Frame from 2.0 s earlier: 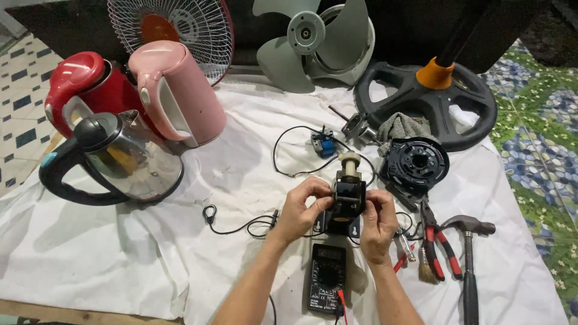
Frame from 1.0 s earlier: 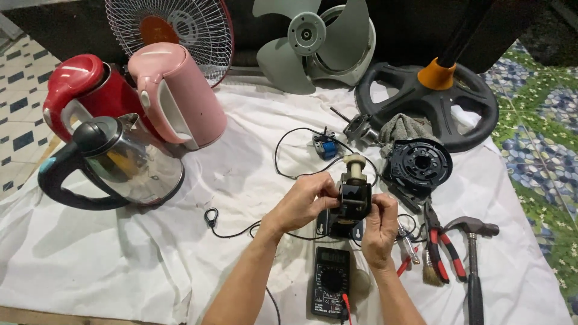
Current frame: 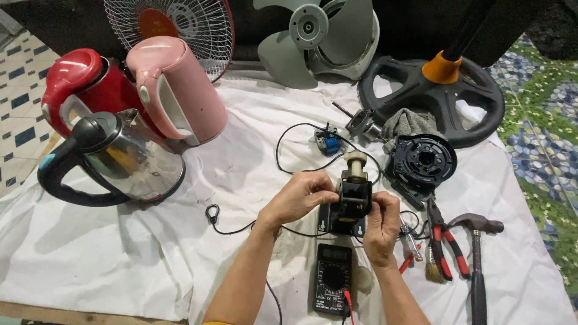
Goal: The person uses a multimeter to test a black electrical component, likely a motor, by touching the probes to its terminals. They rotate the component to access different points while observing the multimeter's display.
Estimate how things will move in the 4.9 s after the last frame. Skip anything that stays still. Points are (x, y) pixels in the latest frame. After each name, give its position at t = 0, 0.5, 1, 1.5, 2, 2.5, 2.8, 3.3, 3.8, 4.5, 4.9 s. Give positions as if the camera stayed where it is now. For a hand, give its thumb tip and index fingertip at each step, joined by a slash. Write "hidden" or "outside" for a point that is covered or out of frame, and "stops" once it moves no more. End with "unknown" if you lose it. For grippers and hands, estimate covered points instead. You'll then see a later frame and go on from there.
left hand: (338, 197)/(334, 197) (339, 196)/(335, 194) (339, 198)/(336, 194) (338, 200)/(335, 195) (340, 201)/(338, 196) (342, 200)/(338, 197) (339, 200)/(336, 197) (337, 199)/(334, 196) (342, 201)/(337, 200) (337, 219)/(335, 199) (337, 214)/(336, 195)
right hand: (377, 203)/(373, 202) (378, 202)/(373, 200) (377, 201)/(373, 200) (377, 201)/(373, 198) (378, 201)/(374, 198) (378, 202)/(372, 199) (378, 201)/(372, 198) (377, 201)/(373, 198) (379, 202)/(372, 199) (377, 205)/(370, 198) (364, 216)/(368, 200)

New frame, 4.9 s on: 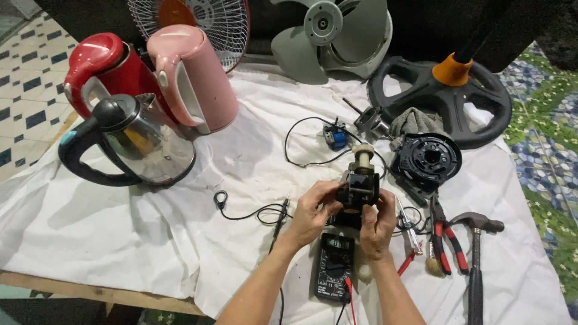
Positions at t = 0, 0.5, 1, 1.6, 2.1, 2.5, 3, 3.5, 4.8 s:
right hand: (368, 205)/(372, 191) (369, 203)/(370, 194) (366, 203)/(367, 199) (363, 203)/(366, 201) (356, 207)/(364, 201) (335, 201)/(362, 198) stops

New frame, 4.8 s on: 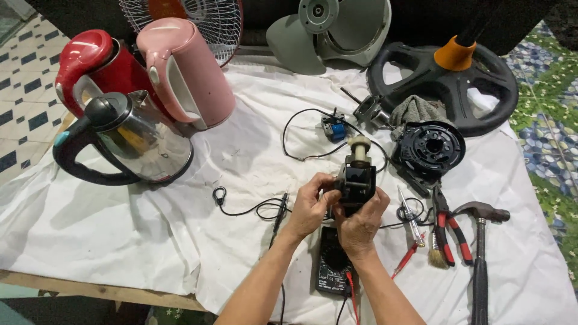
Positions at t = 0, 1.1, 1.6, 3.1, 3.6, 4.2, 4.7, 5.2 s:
left hand: (343, 191)/(343, 184) (343, 221)/(339, 214) (328, 217)/(329, 207) (338, 209)/(332, 206) (338, 209)/(332, 205) (336, 214)/(331, 205) stops
right hand: (336, 196)/(366, 190) (376, 181)/(369, 192) (374, 181)/(367, 194) (375, 181)/(367, 189) (370, 185)/(367, 188) stops

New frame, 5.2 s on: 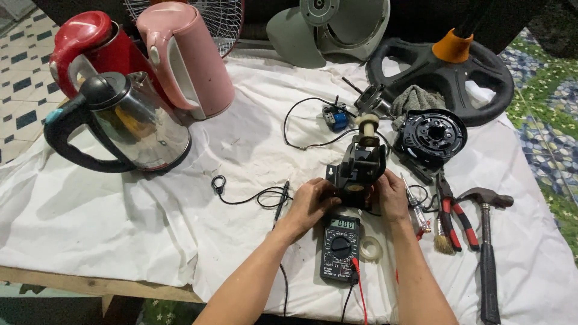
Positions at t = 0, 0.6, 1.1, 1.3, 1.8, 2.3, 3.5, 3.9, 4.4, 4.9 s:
left hand: (339, 200)/(334, 192) (343, 196)/(337, 188) (338, 195)/(335, 192) (337, 192)/(335, 191) (336, 193)/(334, 190) (338, 192)/(334, 191) (330, 206)/(332, 194) (323, 207)/(329, 200) (322, 210)/(327, 197) (330, 204)/(332, 197)

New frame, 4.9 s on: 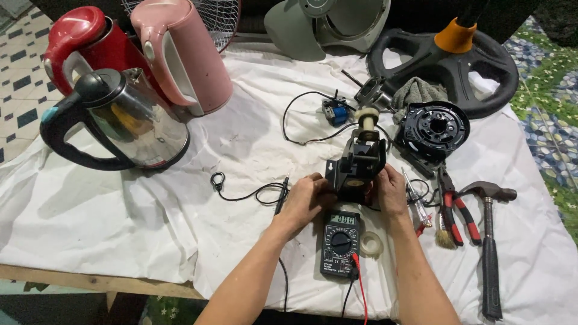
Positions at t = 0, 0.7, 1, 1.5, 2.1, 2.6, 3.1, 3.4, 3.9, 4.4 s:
left hand: (330, 200)/(332, 193) (337, 189)/(336, 188) (336, 188)/(335, 187) (335, 188)/(336, 185) (357, 184)/(344, 148) (355, 182)/(345, 147) (352, 182)/(342, 146) (354, 186)/(343, 148) (357, 182)/(348, 147) (357, 182)/(348, 147)

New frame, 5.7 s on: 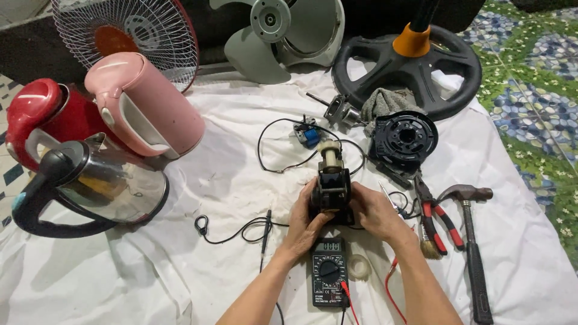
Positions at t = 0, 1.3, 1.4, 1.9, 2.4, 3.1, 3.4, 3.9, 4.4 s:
right hand: (350, 203)/(347, 199) (346, 194)/(344, 194) (347, 194)/(345, 195) (346, 198)/(345, 196) (344, 194)/(342, 193) (350, 194)/(348, 197) (348, 190)/(344, 198) (349, 187)/(340, 191) (345, 190)/(343, 189)

